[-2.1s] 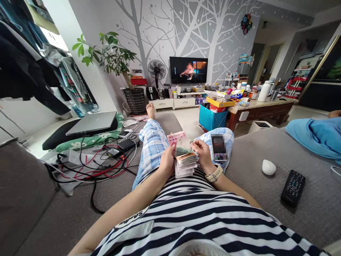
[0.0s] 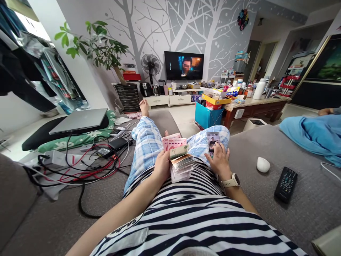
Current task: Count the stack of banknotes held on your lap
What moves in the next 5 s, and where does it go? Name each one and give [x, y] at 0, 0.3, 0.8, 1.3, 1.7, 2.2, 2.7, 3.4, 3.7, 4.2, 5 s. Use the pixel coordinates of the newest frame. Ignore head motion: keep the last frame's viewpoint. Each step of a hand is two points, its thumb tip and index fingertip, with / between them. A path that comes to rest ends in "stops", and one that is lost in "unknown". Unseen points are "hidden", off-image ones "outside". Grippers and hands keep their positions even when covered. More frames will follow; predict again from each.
left hand: [176, 149]/[176, 149] [175, 150]/[174, 148] [175, 149]/[174, 147] [176, 151]/[174, 149] [169, 146]/[169, 151] [169, 150]/[164, 158] [171, 151]/[169, 154] [175, 151]/[175, 148] [172, 149]/[173, 151] [170, 150]/[168, 154] [170, 149]/[170, 152]
right hand: [206, 153]/[211, 148] [188, 140]/[190, 137] [190, 139]/[188, 147] [185, 144]/[188, 150] [186, 144]/[188, 151] [186, 145]/[185, 149] [186, 146]/[185, 150] [186, 144]/[187, 149] [185, 145]/[187, 151] stops

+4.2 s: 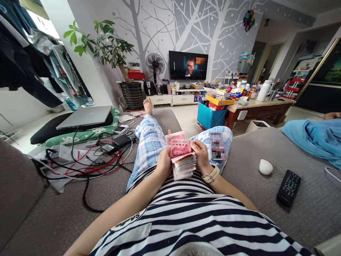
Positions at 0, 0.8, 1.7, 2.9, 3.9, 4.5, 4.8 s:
left hand: [174, 148]/[172, 152] [175, 147]/[174, 150] [179, 149]/[179, 147] [173, 149]/[173, 152] [178, 148]/[176, 149] [174, 146]/[174, 149] [173, 147]/[173, 150]

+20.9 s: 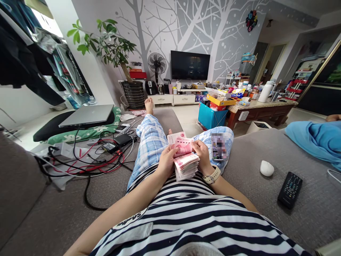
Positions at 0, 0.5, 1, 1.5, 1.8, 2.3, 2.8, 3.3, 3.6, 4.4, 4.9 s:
left hand: [181, 148]/[179, 147] [181, 148]/[180, 146] [181, 147]/[180, 145] [181, 147]/[180, 145] [181, 147]/[180, 145] [179, 147]/[179, 146] [174, 146]/[176, 147] [178, 149]/[177, 148] [177, 148]/[178, 147] [177, 146]/[177, 146] [180, 147]/[179, 145]

